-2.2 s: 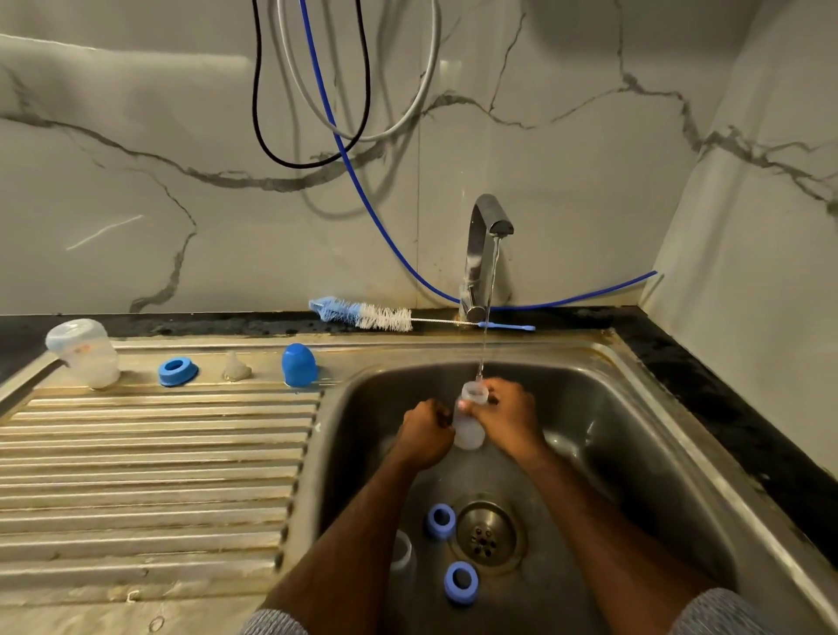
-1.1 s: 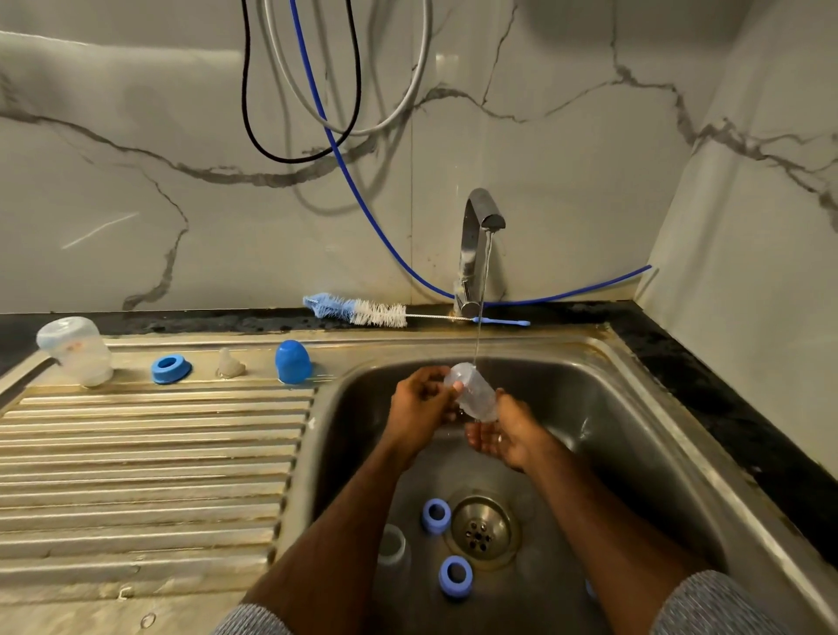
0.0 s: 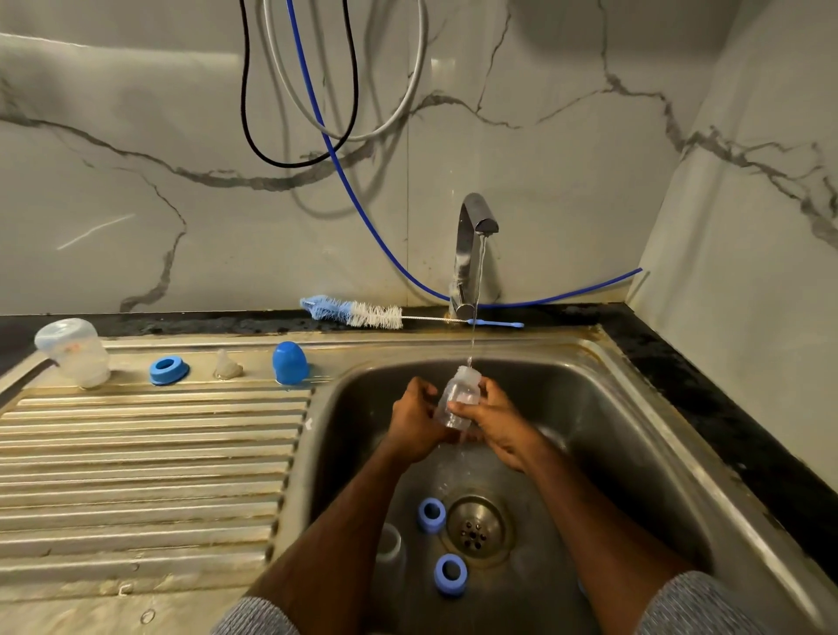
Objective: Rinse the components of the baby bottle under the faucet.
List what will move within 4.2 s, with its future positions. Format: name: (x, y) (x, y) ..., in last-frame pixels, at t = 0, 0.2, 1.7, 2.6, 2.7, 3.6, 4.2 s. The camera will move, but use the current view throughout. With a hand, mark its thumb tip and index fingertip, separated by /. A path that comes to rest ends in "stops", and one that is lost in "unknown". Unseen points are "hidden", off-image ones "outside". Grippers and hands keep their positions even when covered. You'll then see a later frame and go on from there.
small clear baby bottle: (458, 398) (459, 405) (48, 381) (12, 396) (10, 399) (31, 414) (31, 414)
periwinkle screw ring: (431, 513) (431, 513) (431, 513) (431, 513) (431, 513) (431, 513) (460, 422)
left hand: (461, 436)/(438, 399) (463, 441)/(444, 408) outside outside outside (430, 417)/(423, 425) (437, 420)/(443, 409)
right hand: (447, 403)/(461, 380) (442, 423)/(458, 388) outside/(46, 347) outside/(31, 356) outside/(45, 359) (461, 498)/(445, 471) (451, 432)/(455, 422)

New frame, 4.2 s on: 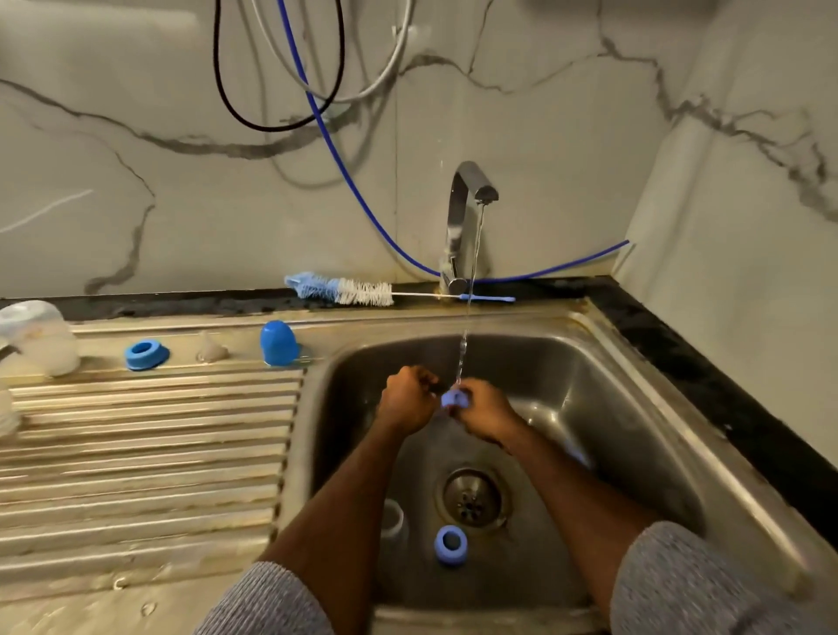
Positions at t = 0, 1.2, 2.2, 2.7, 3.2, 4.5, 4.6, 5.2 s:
periwinkle screw ring: (454, 398) (457, 365) (456, 359) (460, 367) (451, 357) (458, 364) (457, 364) (461, 370)
left hand: (432, 396)/(438, 385) (460, 381)/(457, 350) (464, 374)/(457, 351) (471, 383)/(466, 357) (462, 361)/(456, 343) (454, 360)/(465, 353) (447, 353)/(464, 362) (446, 365)/(463, 364)
right hand: (446, 408)/(449, 398) (462, 346)/(453, 354) (467, 359)/(458, 349) (452, 351)/(461, 357) (458, 344)/(448, 357) (468, 369)/(465, 374) (460, 360)/(469, 376) (464, 367)/(462, 361)

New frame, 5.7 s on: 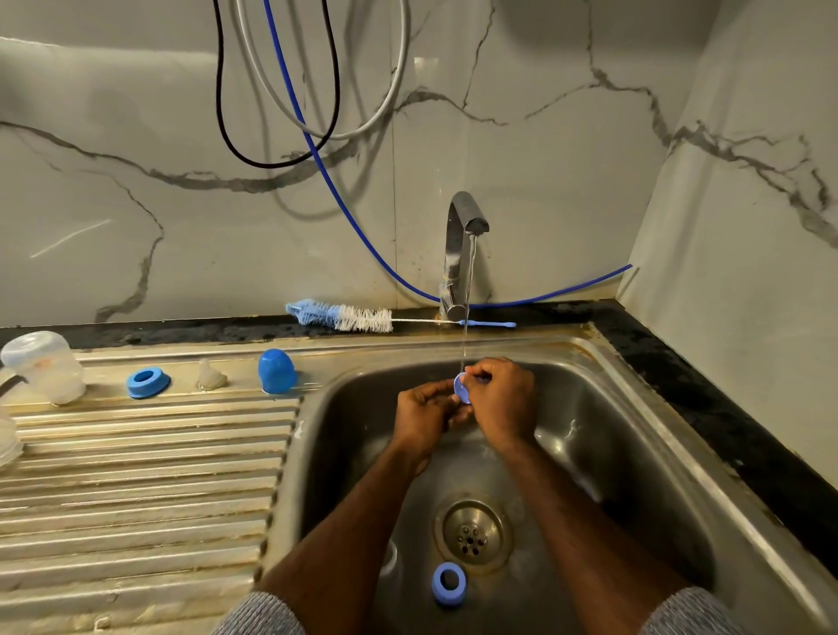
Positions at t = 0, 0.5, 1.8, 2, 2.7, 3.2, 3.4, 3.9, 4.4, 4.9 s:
periwinkle screw ring: (462, 388) (456, 380) (400, 396) (352, 409) (81, 440) (90, 440) stops
clear silicone nipple: hidden hidden hidden hidden hidden hidden hidden (522, 564) (452, 412) (459, 403)
left hand: (454, 403)/(466, 387) (445, 392)/(450, 368) (368, 390)/(368, 411) (273, 411)/(262, 436) (13, 467)/outside (222, 402)/(197, 430) (337, 392)/(318, 418) (462, 427)/(452, 448) (450, 427)/(445, 411) (464, 407)/(460, 402)
right hand: (466, 376)/(470, 372) (458, 383)/(461, 378) (393, 421)/(396, 389) (343, 437)/(349, 393) (60, 463)/(87, 412) (289, 425)/(283, 425) (410, 450)/(403, 446) (514, 517)/(506, 493) (458, 410)/(456, 403) (465, 395)/(460, 388)

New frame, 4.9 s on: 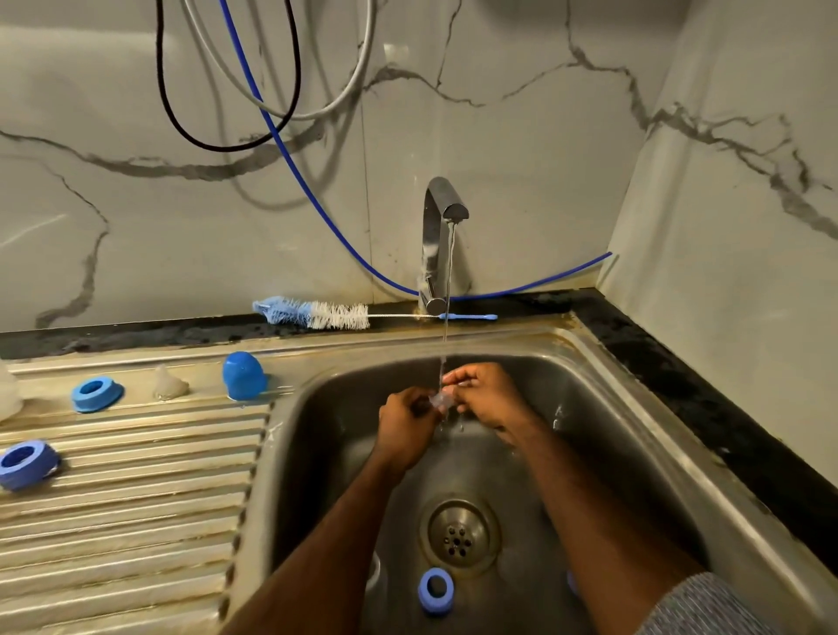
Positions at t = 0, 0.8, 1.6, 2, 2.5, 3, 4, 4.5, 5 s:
clear silicone nipple: (441, 401) (438, 389) (432, 389) (435, 397) (437, 402) (435, 391) (433, 396) (437, 396) (435, 382)
left hand: (446, 405)/(443, 400) (437, 392)/(442, 387) (430, 397)/(438, 391) (428, 390)/(434, 391) (426, 406)/(432, 398) (418, 404)/(430, 398) (435, 397)/(438, 396) (431, 404)/(440, 403) (436, 388)/(437, 392)
right hand: (448, 392)/(442, 385) (445, 381)/(436, 376) (429, 375)/(426, 379) (433, 377)/(425, 378) (439, 408)/(427, 392) (425, 398)/(427, 383) (438, 381)/(423, 383) (440, 382)/(428, 382) (429, 383)/(424, 365)

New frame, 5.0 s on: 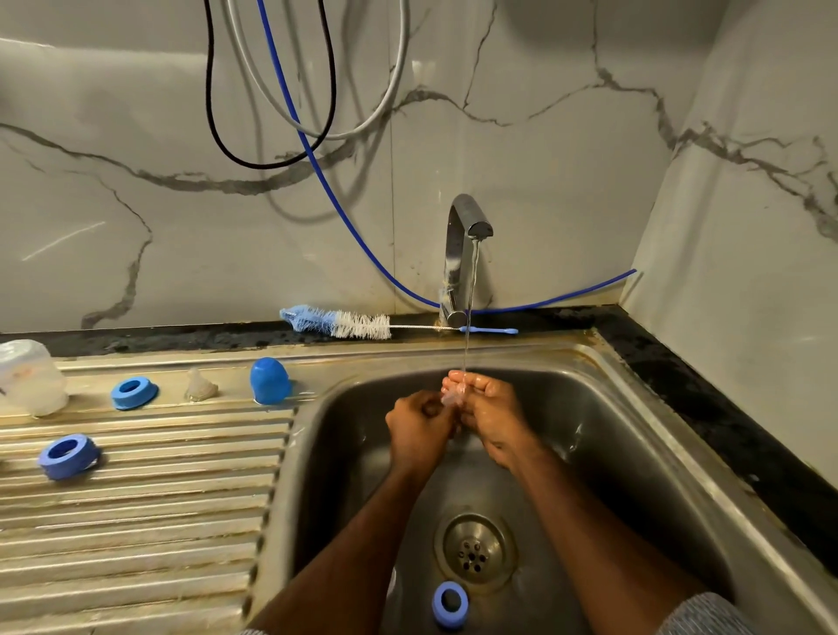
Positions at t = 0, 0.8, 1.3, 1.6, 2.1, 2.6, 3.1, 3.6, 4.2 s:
clear silicone nipple: (454, 394) (462, 395) (460, 395) (459, 403) (453, 413) (428, 400) (222, 416) (158, 435) (167, 439)
left hand: (455, 400)/(456, 404) (453, 399)/(474, 399) (449, 393)/(468, 409) (460, 410)/(464, 399) (443, 411)/(450, 403) (375, 409)/(378, 400) (144, 438)/(145, 441) (98, 447)/(96, 452) (416, 407)/(418, 420)
right hand: (448, 395)/(444, 376) (457, 383)/(448, 388) (459, 373)/(447, 392) (464, 393)/(451, 394) (451, 408)/(445, 407) (425, 398)/(427, 406) (215, 422)/(228, 413) (152, 441)/(165, 414) (473, 445)/(466, 447)

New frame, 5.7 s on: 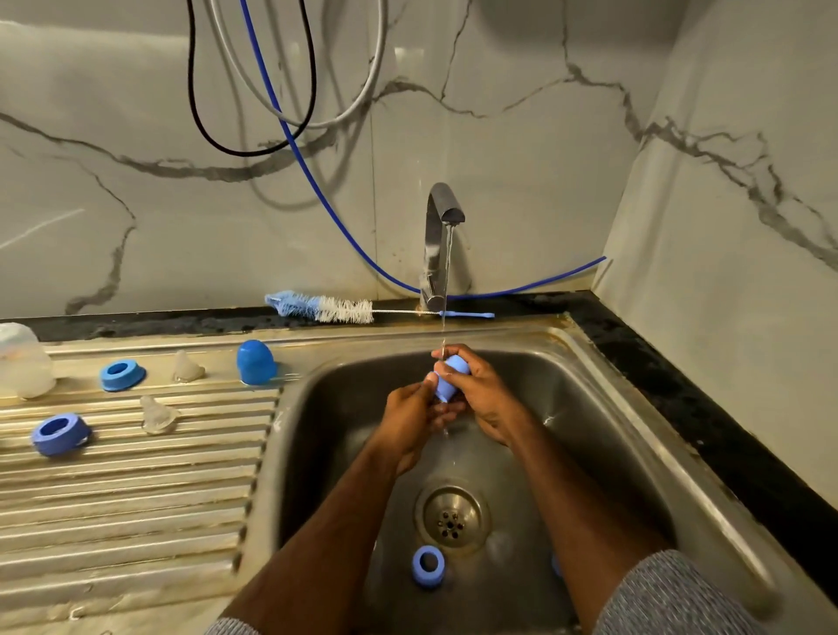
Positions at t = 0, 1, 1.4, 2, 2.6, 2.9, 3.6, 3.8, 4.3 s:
light blue bottle cap: (450, 377) (423, 379) (432, 382) (440, 380) (432, 384) (430, 386) (442, 416) (431, 406) (438, 397)
left hand: (433, 378)/(453, 385) (404, 385)/(433, 390) (428, 395)/(443, 397) (426, 386)/(434, 390) (432, 386)/(422, 371) (425, 402)/(424, 374) (408, 413)/(419, 398) (419, 417)/(423, 406) (422, 419)/(434, 399)
right hand: (437, 365)/(434, 358) (422, 379)/(418, 358) (433, 366)/(430, 361) (439, 349)/(445, 370) (437, 383)/(430, 377) (427, 393)/(433, 369) (431, 412)/(441, 410) (423, 391)/(438, 397) (430, 400)/(439, 384)

